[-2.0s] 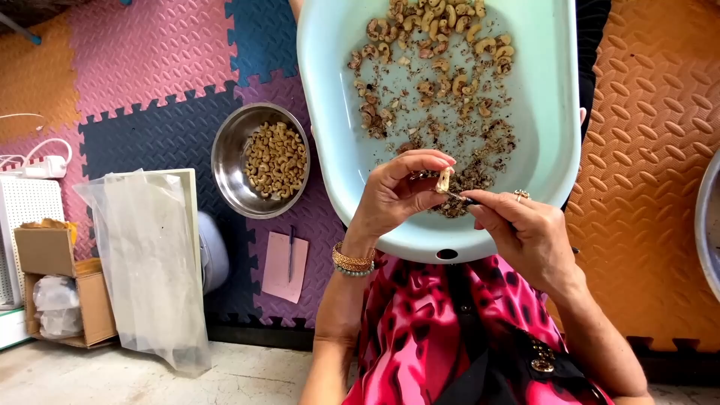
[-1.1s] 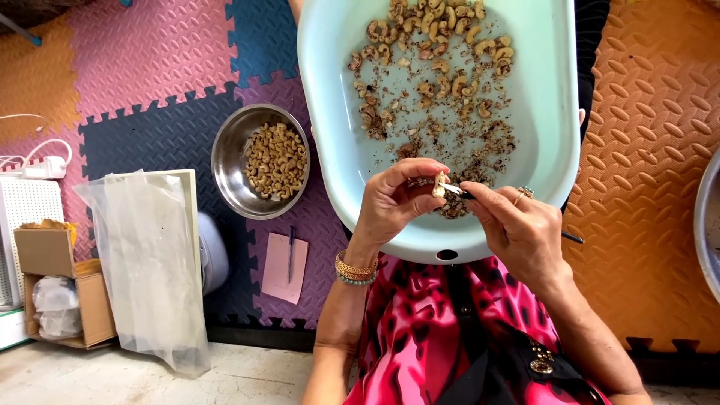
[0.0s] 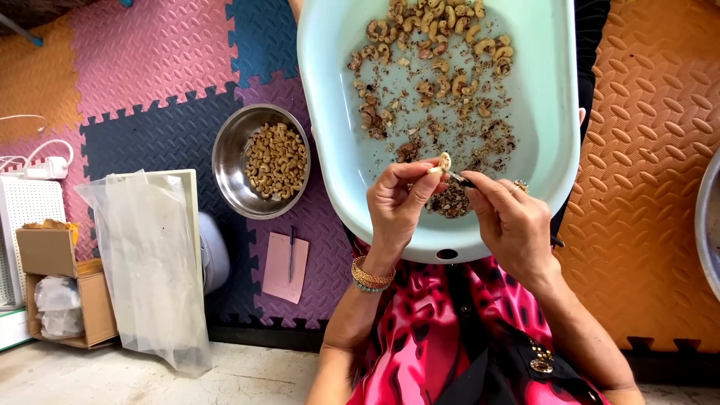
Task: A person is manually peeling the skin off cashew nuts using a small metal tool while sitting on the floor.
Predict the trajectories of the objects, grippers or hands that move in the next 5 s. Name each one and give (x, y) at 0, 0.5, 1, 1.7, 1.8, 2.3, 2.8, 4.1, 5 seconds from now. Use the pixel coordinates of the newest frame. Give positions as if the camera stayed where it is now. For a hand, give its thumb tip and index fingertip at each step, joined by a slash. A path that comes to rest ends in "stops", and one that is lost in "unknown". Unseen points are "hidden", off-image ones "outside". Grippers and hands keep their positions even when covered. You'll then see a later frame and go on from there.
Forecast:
small metal peeling knife with black handle: (465, 182) (464, 182) (458, 175) (465, 182) (464, 181) (463, 170) (467, 179) (471, 179) (490, 162)
cashew nut: (443, 164) (439, 165) (436, 168) (437, 171) (436, 171) (443, 179) (440, 168) (444, 168) (322, 162)
left hand: (435, 177)/(430, 166) (441, 176)/(427, 166) (441, 178)/(428, 170) (441, 181)/(429, 172) (441, 181)/(429, 173) (445, 189)/(435, 180) (426, 172)/(425, 166) (426, 170)/(428, 161) (321, 168)/(315, 162)
right hand: (476, 187)/(464, 174) (475, 185)/(466, 170) (470, 179)/(459, 167) (474, 185)/(467, 175) (474, 184)/(466, 176) (476, 172)/(467, 159) (475, 184)/(467, 174) (480, 183)/(471, 172) (496, 170)/(484, 154)

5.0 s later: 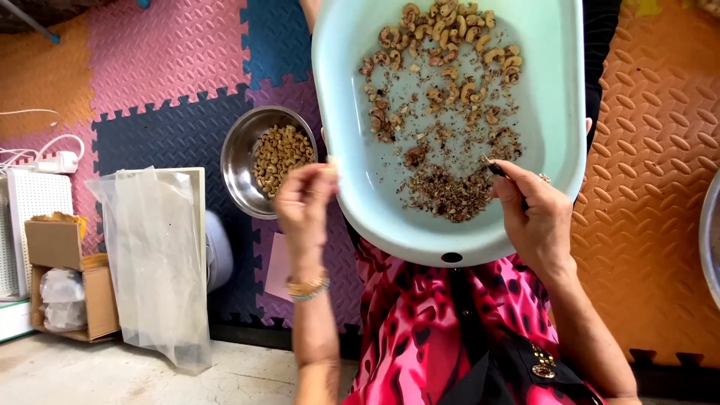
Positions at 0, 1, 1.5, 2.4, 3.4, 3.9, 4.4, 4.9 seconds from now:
small metal peeling knife with black handle: (496, 170) (493, 171) (498, 166) (489, 166) (501, 178) (504, 183) (478, 194) (476, 192)
cashew nut: hidden hidden (410, 98) (464, 164) (473, 184) (461, 175) (454, 172) (451, 171)
left hand: (331, 171)/(325, 165) (368, 92)/(375, 85) (408, 104)/(411, 94) (464, 182)/(459, 151) (468, 200)/(471, 171) (459, 193)/(461, 159) (452, 191)/(453, 158) (450, 189)/(452, 159)
right hand: (503, 177)/(491, 161) (499, 179)/(490, 164) (500, 175)/(492, 162) (476, 171)/(477, 162) (482, 177)/(482, 175) (476, 189)/(480, 166) (483, 198)/(478, 186) (482, 195)/(477, 182)

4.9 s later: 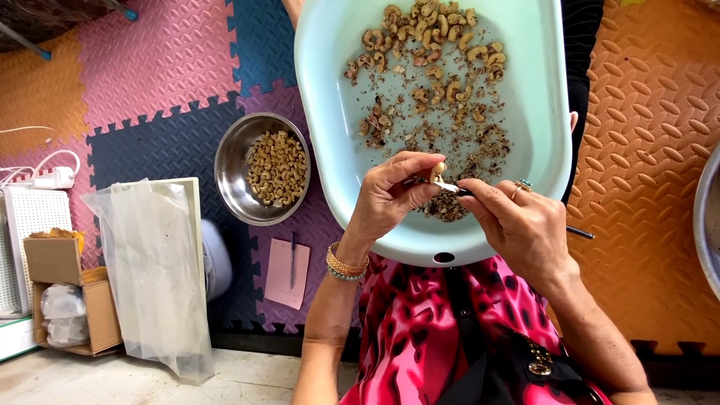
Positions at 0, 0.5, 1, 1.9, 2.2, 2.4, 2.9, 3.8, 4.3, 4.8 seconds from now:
small metal peeling knife with black handle: (464, 192) (466, 193) (464, 191) (472, 184) (470, 182) (469, 183) (462, 186) (471, 181) (471, 179) (466, 182)
right hand: (469, 195)/(465, 183) (474, 198)/(468, 187) (473, 194)/(467, 185) (476, 191)/(471, 175) (479, 187)/(474, 176) stops

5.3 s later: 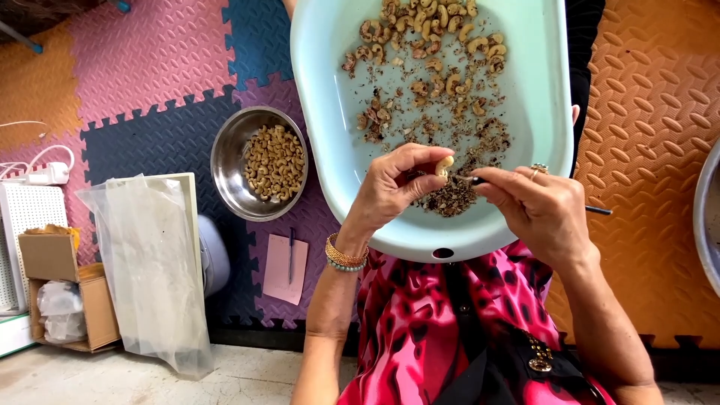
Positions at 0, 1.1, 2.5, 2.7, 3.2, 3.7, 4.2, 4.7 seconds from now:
cashew nut: (444, 168) (443, 167) (439, 178) (440, 182) (440, 180) (440, 182) (444, 179) (437, 171)
left hand: (443, 186)/(448, 152) (438, 181)/(443, 155) (444, 200)/(442, 168) (439, 201)/(441, 170) (438, 199)/(442, 169) (438, 199)/(443, 172) (442, 200)/(443, 172) (441, 190)/(435, 159)
right hand: (483, 187)/(480, 172) (487, 184)/(478, 174) (475, 190)/(468, 179) (483, 189)/(475, 177) (485, 187)/(477, 178) (480, 191)/(470, 181) (480, 192)/(467, 186) (478, 187)/(472, 174)

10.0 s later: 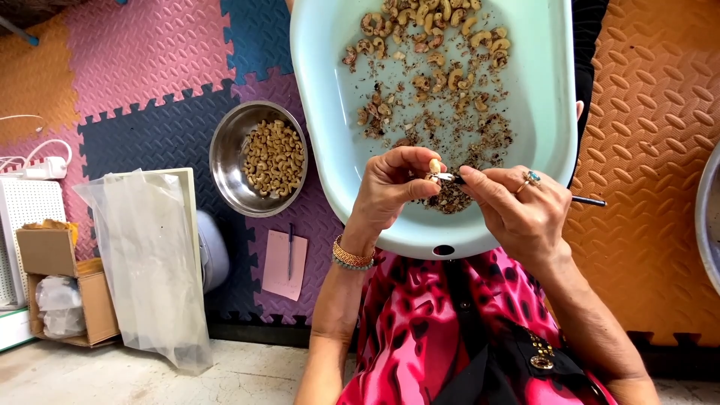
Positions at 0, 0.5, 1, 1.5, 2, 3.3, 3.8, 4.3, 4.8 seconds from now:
small metal peeling knife with black handle: (459, 180) (467, 180) (465, 183) (484, 177) (464, 187) (460, 180) (486, 166) (481, 168) (479, 167)
left hand: (438, 191)/(433, 158) (436, 194)/(436, 161) (434, 196)/(436, 166) (434, 192)/(424, 160) (442, 188)/(425, 160) (442, 185)/(427, 158) (418, 164)/(430, 145) (413, 165)/(414, 155) (290, 134)/(272, 118)
right hand: (475, 176)/(464, 170) (481, 182)/(473, 175) (481, 184)/(472, 180) (485, 189)/(488, 169) (475, 187)/(470, 179) (472, 180)/(469, 173) (489, 169)/(490, 164) (487, 172)/(484, 167) (488, 173)/(484, 164)

